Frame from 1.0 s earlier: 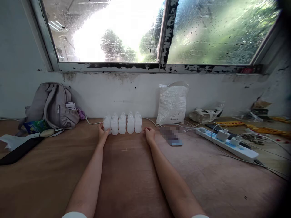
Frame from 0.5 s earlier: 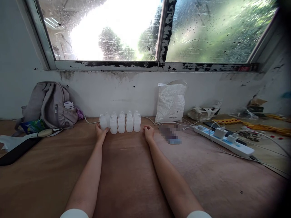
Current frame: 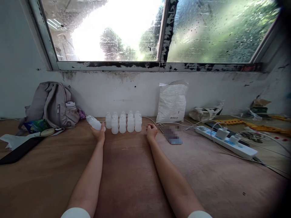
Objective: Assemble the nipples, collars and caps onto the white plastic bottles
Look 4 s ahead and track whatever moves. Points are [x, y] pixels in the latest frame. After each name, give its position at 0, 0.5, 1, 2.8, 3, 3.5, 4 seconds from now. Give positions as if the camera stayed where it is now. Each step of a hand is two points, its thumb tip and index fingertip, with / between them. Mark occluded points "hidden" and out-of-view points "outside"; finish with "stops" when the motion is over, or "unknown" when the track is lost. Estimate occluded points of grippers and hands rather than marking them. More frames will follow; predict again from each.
white plastic baby bottle: [95, 124] [102, 120] [133, 125] [133, 144] [133, 140] [134, 137] [135, 137]
clear dome bottle cap: [89, 118] [98, 112] [134, 115] hidden [150, 122] [148, 131] [148, 135]
white screw collar ring: [91, 120] [100, 115] hidden [137, 134] [135, 131] [133, 129] [134, 128]
clear silicone nipple: hidden hidden hidden [139, 130] [136, 126] [133, 125] [134, 124]
left hand: [103, 124]/[94, 123] [108, 120]/[102, 119] [139, 130]/[136, 123] [134, 141]/[139, 142] [135, 138]/[139, 137] [137, 134]/[139, 134] [140, 135]/[139, 134]
right hand: [149, 126]/[147, 124] [145, 111]/[144, 109] [133, 114]/[130, 112] unknown

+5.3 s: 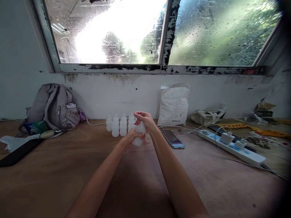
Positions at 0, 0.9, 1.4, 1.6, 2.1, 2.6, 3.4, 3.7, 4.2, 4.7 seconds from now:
white plastic baby bottle: [138, 137] [141, 135] [125, 147] [125, 149] [125, 149] [125, 150] [103, 133] [105, 130] stops
white screw collar ring: [140, 124] [141, 122] [125, 135] [125, 137] [126, 136] [128, 127] [133, 136] [135, 142] [135, 142] [124, 136]
clear silicone nipple: hidden hidden [125, 131] [125, 132] [126, 131] [129, 123] [133, 132] [135, 139] [135, 139] [125, 135]
left hand: [143, 137]/[144, 135] [148, 133]/[147, 131] [132, 146]/[129, 143] [131, 146]/[130, 144] [131, 147]/[130, 144] [132, 149]/[130, 146] [108, 133]/[102, 131] [108, 131]/[103, 128] [103, 129]/[102, 127] [129, 138]/[124, 132]
right hand: [135, 114]/[135, 115] [138, 121]/[137, 114] [131, 133]/[130, 128] [129, 135]/[129, 129] [123, 134]/[123, 128] [125, 124]/[127, 123] [131, 135]/[133, 133] [132, 142]/[133, 139] [133, 142]/[135, 139] [127, 133]/[127, 133]

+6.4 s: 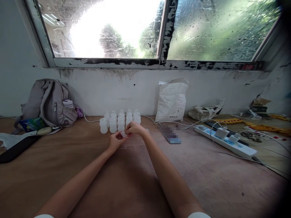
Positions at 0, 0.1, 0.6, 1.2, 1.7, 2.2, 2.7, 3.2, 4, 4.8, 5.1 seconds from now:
white screw collar ring: [124, 134] [123, 133] [122, 130] [119, 135] [122, 136] [122, 136] [122, 136] [122, 137] [122, 135] [126, 133] [129, 130]
left hand: [128, 138]/[126, 132] [127, 136]/[126, 132] [121, 130]/[123, 133] [118, 130]/[120, 131] [123, 136]/[124, 132] [123, 135]/[124, 132] [121, 133]/[123, 132] [121, 134]/[123, 133] [122, 132]/[123, 132] [121, 134]/[121, 132] [119, 133]/[121, 131]
right hand: [126, 133]/[125, 134] [125, 132]/[125, 131] [124, 126]/[125, 129] [119, 133]/[122, 134] [124, 136]/[125, 135] [123, 137]/[123, 136] [124, 136]/[123, 134] [124, 137]/[123, 136] [125, 136]/[124, 133] [124, 136]/[127, 130] [126, 133]/[129, 128]

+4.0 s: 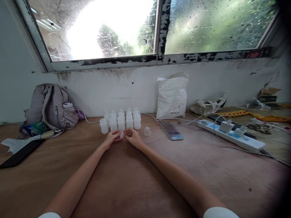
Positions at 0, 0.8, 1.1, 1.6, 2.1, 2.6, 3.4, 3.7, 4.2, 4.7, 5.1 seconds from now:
white screw collar ring: [122, 135] [126, 132] [129, 130] [127, 131] [128, 131] [130, 130] [131, 131] [131, 130] [131, 130] [120, 135] [111, 138]
left hand: [122, 131]/[123, 131] [121, 134]/[121, 131] [119, 132]/[121, 130] [117, 135]/[121, 130] [123, 136]/[123, 131] [123, 138]/[124, 133] [124, 139]/[125, 139] [123, 137]/[125, 135] [125, 138]/[126, 135] [120, 132]/[121, 131] [114, 132]/[116, 135]
right hand: [125, 136]/[124, 133] [124, 136]/[126, 129] [126, 132]/[129, 128] [125, 135]/[127, 129] [126, 134]/[128, 128] [128, 132]/[131, 127] [128, 132]/[131, 127] [128, 132]/[131, 127] [128, 131]/[131, 127] [123, 140]/[120, 131] [124, 139]/[124, 136]

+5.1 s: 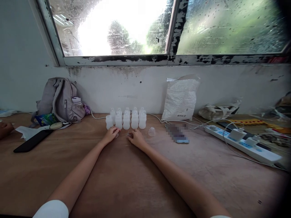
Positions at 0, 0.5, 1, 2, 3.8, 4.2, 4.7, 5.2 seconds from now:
white plastic baby bottle with collar: [119, 122] [119, 122] [119, 122] [127, 128] [123, 129] [125, 137] [127, 139] [124, 131]
clear dome bottle cap: [119, 113] [119, 113] [118, 114] [121, 114] [119, 120] [121, 122] [122, 125] [120, 123]
left hand: [120, 129]/[121, 132] [117, 135]/[120, 133] [118, 117]/[117, 113] [121, 111]/[123, 113] [124, 119]/[123, 118] [125, 120]/[124, 118] [125, 121]/[125, 119] [121, 117]/[120, 120]
right hand: [128, 137]/[129, 134] [130, 136]/[129, 135] [130, 136]/[129, 132] [128, 125]/[123, 125] unknown

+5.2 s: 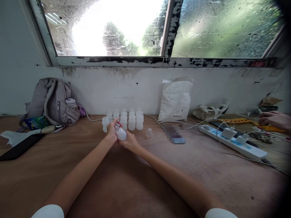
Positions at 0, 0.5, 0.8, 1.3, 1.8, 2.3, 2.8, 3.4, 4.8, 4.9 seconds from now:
white plastic baby bottle with collar: [121, 134] [125, 137] [125, 138] [124, 139] [125, 140] [125, 139] [124, 139] [124, 138] [133, 126] [134, 127]
clear dome bottle cap: [117, 125] [115, 118] [115, 115] [116, 113] [132, 122] [143, 130] [145, 133] stops
left hand: [119, 119]/[117, 122] [117, 115]/[115, 114] [117, 115]/[116, 113] [119, 114]/[116, 110] [133, 126]/[133, 118] [131, 138]/[129, 121] [127, 140]/[128, 130] [127, 141]/[126, 133] [134, 131]/[132, 124] [136, 132]/[132, 126]
right hand: [118, 142]/[121, 136] [120, 143]/[122, 133] [120, 144]/[123, 132] [124, 139]/[126, 124] [133, 126]/[130, 121] [142, 133]/[142, 129] [144, 135]/[144, 130] [144, 135]/[144, 130] [137, 113]/[139, 120] [137, 114]/[139, 121]

